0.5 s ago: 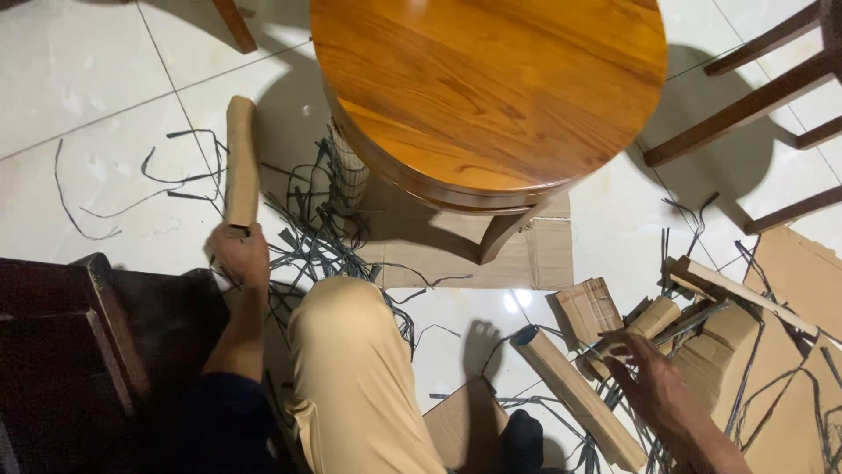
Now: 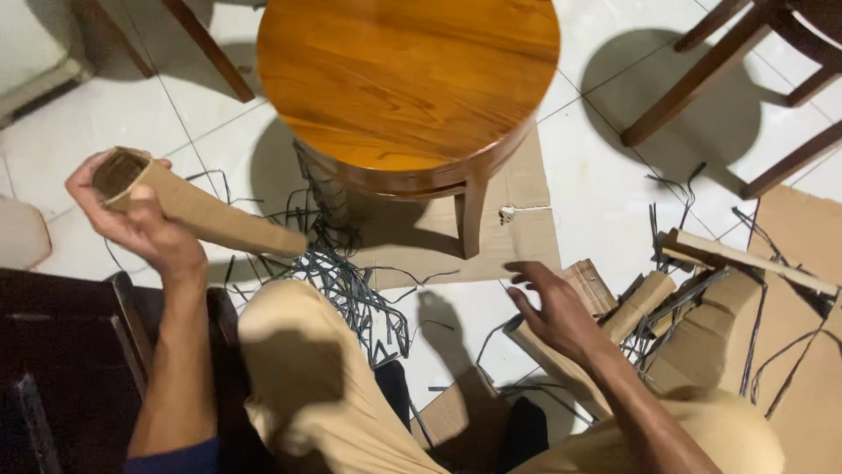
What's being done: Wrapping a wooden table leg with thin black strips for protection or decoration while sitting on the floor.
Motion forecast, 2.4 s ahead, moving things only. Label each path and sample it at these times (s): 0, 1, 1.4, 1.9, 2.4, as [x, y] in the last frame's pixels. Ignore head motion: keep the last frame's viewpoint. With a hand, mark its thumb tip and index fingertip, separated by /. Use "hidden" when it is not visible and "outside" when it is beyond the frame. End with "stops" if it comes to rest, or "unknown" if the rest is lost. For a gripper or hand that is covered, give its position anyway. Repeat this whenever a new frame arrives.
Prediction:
brown cardboard sleeve: [197, 211] [493, 234] [479, 226] [474, 206] [457, 204]
left hand: [146, 186]/[115, 154] [516, 242]/[511, 197] [485, 233]/[472, 198] [468, 227]/[462, 206] [436, 223]/[421, 208]
right hand: [509, 292]/[507, 267] [477, 278]/[475, 260] [482, 243]/[499, 215] [476, 219]/[492, 198] [471, 221]/[482, 203]

